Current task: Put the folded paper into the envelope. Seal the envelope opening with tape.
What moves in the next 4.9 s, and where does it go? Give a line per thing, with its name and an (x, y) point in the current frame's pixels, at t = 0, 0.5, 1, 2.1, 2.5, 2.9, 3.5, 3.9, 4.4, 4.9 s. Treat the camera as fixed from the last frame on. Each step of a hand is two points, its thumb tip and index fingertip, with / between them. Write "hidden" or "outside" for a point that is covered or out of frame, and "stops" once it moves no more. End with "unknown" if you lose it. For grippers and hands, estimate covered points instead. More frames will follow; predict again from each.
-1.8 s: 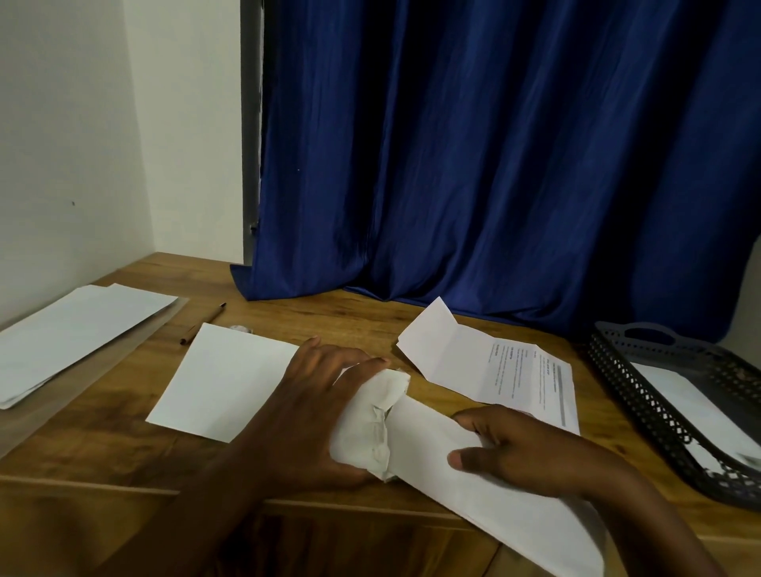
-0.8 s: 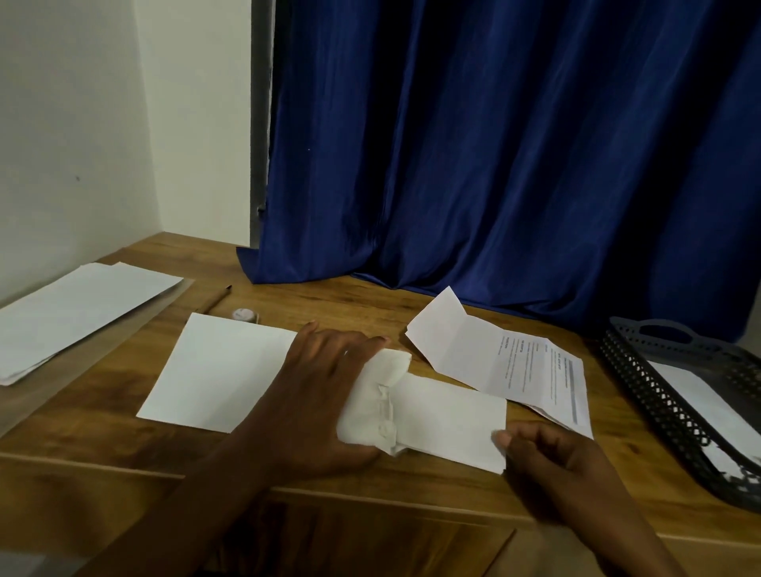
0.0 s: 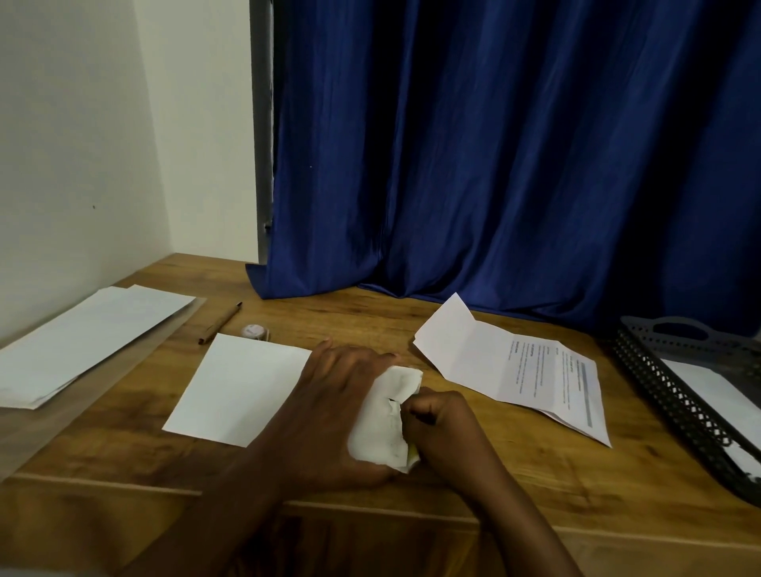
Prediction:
white envelope: (271, 397) (281, 409) (284, 421) (418, 428) (413, 449) (390, 454) (403, 451) stops
small patterned tape roll: (254, 333) (254, 333) (254, 333) (254, 333) (254, 333) (254, 333) (256, 337) (255, 335) (384, 360) (417, 402)
left hand: (394, 481)/(381, 358) (389, 438)/(401, 389) (372, 414)/(376, 366) (322, 405)/(298, 333) (339, 430)/(323, 354) (343, 441)/(346, 390) (279, 350)/(257, 302) (276, 341)/(249, 312) (395, 382)/(378, 335) (424, 424)/(408, 368)
right hand: (401, 415)/(387, 428) (417, 410)/(410, 384) (376, 488)/(380, 404) (493, 402)/(494, 401) (470, 417)/(499, 376) (446, 449)/(448, 394) (438, 447)/(447, 393) (441, 447)/(448, 393) (474, 416)/(478, 392) (422, 429)/(429, 399)

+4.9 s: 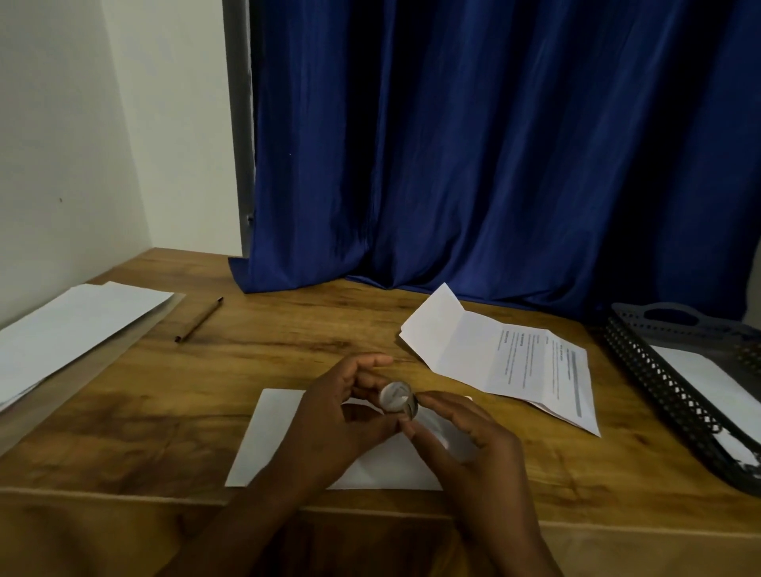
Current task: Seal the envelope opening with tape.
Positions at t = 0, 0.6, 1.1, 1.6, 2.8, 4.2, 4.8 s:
small patterned tape roll: (397, 400) (405, 414) (390, 393) (255, 344) (256, 350) stops
small piece of patterned tape: hidden hidden (455, 407) (448, 410) (434, 411) (439, 420) (437, 418)
left hand: (407, 421)/(391, 363) (412, 436)/(402, 369) (399, 407)/(390, 357) (273, 344)/(261, 319) (436, 433)/(425, 376) (437, 440)/(435, 410) (436, 439)/(433, 411)
right hand: (403, 427)/(410, 395) (432, 424)/(423, 411) (457, 407)/(453, 412) (448, 408)/(445, 417) (431, 408)/(435, 412) (439, 434)/(439, 410) (440, 440)/(435, 418)

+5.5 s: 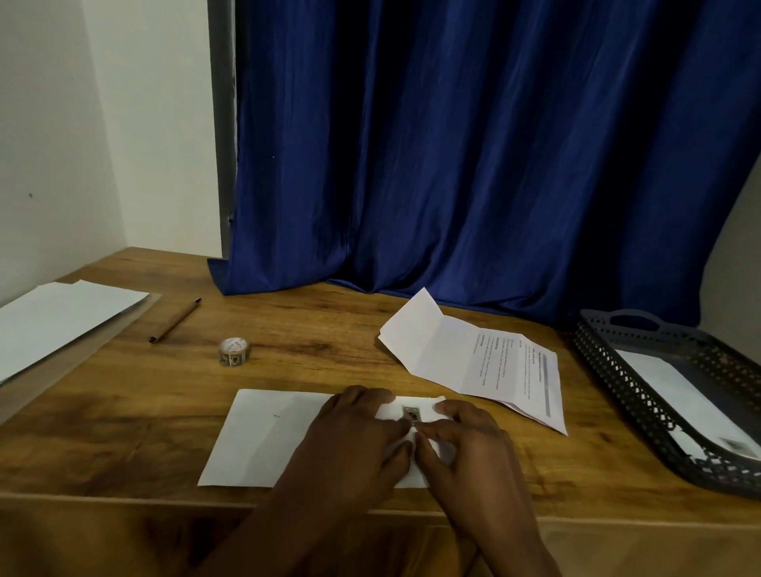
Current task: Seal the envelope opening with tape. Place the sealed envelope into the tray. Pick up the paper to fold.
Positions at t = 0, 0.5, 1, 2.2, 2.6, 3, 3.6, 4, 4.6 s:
white envelope: (297, 435) (297, 435) (297, 435) (720, 362) (700, 398) (687, 404) stops
small piece of patterned tape: (411, 416) (418, 414) (418, 414) outside (752, 436) (749, 442) (743, 452) stops
printed paper sheet: (473, 358) (473, 358) (473, 358) (473, 358) (473, 358) (473, 358) (470, 349) (468, 352) (373, 429)
left hand: (413, 437)/(413, 409) (413, 434)/(396, 391) (420, 432)/(407, 368) (437, 429)/(415, 382) (437, 429)/(417, 382) (438, 430)/(417, 383) (436, 434)/(413, 384) (438, 427)/(411, 365) (376, 436)/(374, 367)
right hand: (414, 436)/(414, 424) (416, 433)/(424, 428) (455, 385)/(457, 369) (754, 375)/outside (738, 409)/outside (603, 340)/(604, 321) (488, 377)/(480, 371) (488, 383)/(485, 368) (395, 504)/(375, 474)

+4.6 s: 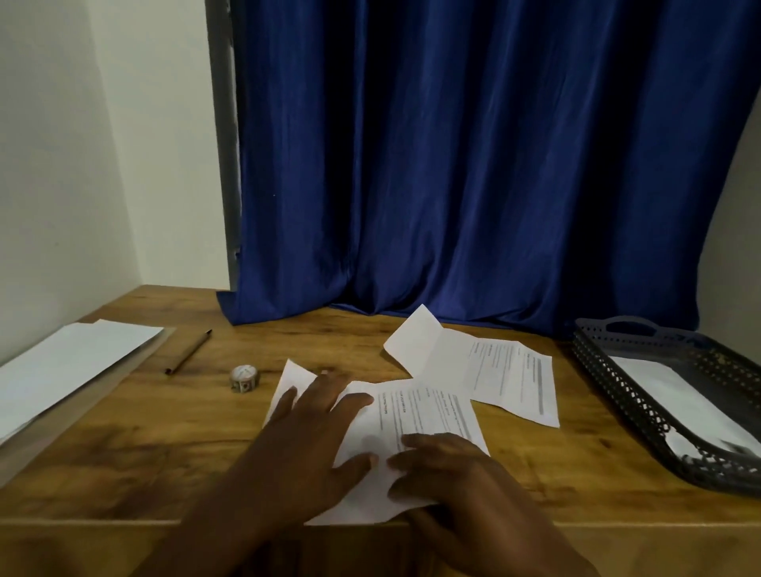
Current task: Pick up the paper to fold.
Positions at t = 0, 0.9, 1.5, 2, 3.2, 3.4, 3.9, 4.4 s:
printed paper sheet: (375, 443) (363, 461) (369, 459) (359, 460) (364, 413) (381, 402) (369, 422) (372, 447)
left hand: (378, 448)/(374, 384) (354, 465)/(344, 408) (409, 452)/(406, 406) (324, 454)/(320, 398) (214, 350)/(287, 368) (327, 403)/(308, 361) (358, 469)/(358, 407) (358, 534)/(362, 434)
right hand: (399, 514)/(379, 486) (358, 443)/(372, 399) (411, 432)/(420, 396) (408, 434)/(420, 397) (424, 435)/(422, 418) (435, 417)/(462, 375) (394, 439)/(405, 389) (382, 512)/(383, 433)

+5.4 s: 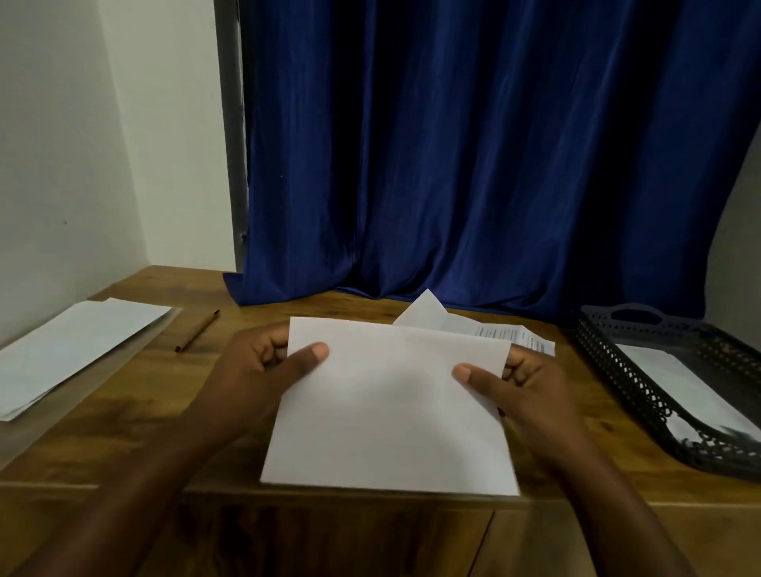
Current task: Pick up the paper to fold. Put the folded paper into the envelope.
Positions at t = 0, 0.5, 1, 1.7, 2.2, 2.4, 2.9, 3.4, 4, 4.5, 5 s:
printed paper sheet: (392, 407) (386, 433) (390, 441) (381, 436) (374, 437) (365, 436) (392, 463) (387, 469) (372, 430) stops
left hand: (322, 348)/(332, 342) (316, 435)/(338, 414) (359, 437)/(365, 396) (373, 473)/(385, 411) (351, 468)/(339, 393) (344, 468)/(330, 395) (342, 466)/(342, 398) (343, 465)/(321, 381) (335, 441)/(311, 372) (190, 353)/(182, 311) (115, 363)/(73, 347)
right hand: (463, 372)/(458, 352) (454, 440)/(432, 419) (442, 469)/(428, 435) (367, 461)/(372, 403) (414, 453)/(419, 405) (406, 456)/(412, 403) (386, 472)/(392, 438) (371, 434)/(370, 434) (370, 398)/(378, 394) (373, 402)/(381, 393) (373, 406)/(390, 388)

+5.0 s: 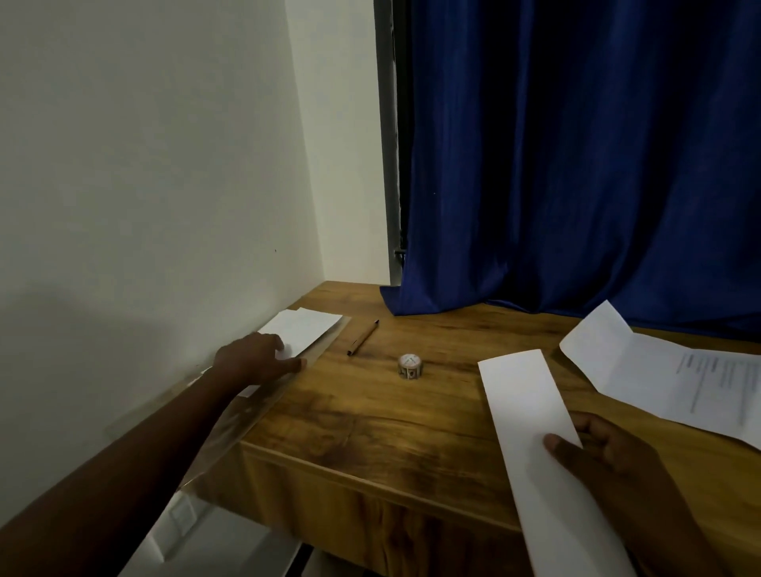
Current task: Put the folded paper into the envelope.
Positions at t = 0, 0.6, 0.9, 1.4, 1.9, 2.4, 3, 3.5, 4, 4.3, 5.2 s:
printed paper sheet: (542, 458) (543, 460) (553, 461) (556, 507) (675, 566) (666, 551) (671, 547) (667, 547) (669, 547) (655, 541) (617, 525)
white envelope: (279, 337) (275, 348) (278, 229) (407, 346) (500, 430) (544, 431) (542, 433) (542, 433) (543, 441) (544, 442) (473, 420)
left hand: (307, 361)/(281, 345) (269, 331)/(261, 338) (235, 245)/(247, 264) (442, 397)/(431, 373) (374, 485)/(352, 493) (591, 512)/(592, 376) (575, 525)/(565, 382) (579, 532)/(567, 381) (573, 532)/(561, 388) (573, 530)/(561, 387) (580, 419)/(593, 404)
right hand: (542, 435)/(561, 417) (543, 440)/(559, 416) (546, 420)/(576, 379) (559, 430)/(533, 431) (603, 447)/(596, 468) (604, 448)/(614, 484) (638, 441)/(602, 450) (639, 445)/(601, 454) (617, 437)/(596, 435) (604, 436)/(589, 459) (573, 438)/(573, 452)

